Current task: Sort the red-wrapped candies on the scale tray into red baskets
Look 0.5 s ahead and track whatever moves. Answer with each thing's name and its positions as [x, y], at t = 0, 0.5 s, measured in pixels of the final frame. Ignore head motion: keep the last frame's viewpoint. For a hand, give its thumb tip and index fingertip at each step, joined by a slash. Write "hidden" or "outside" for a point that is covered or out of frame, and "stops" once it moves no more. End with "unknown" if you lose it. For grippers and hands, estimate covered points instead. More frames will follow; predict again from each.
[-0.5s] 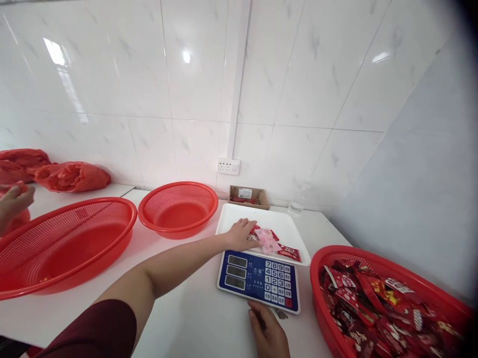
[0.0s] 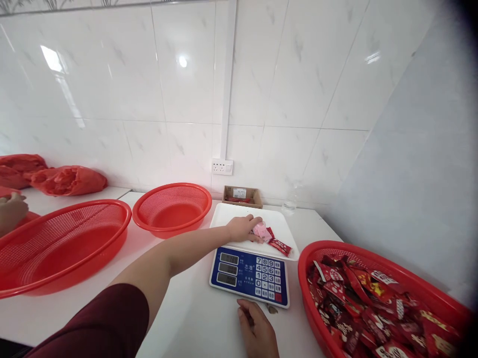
pink candy packet: [261, 232] [223, 204]
left hand: [264, 243]/[262, 221] [226, 208]/[221, 195]

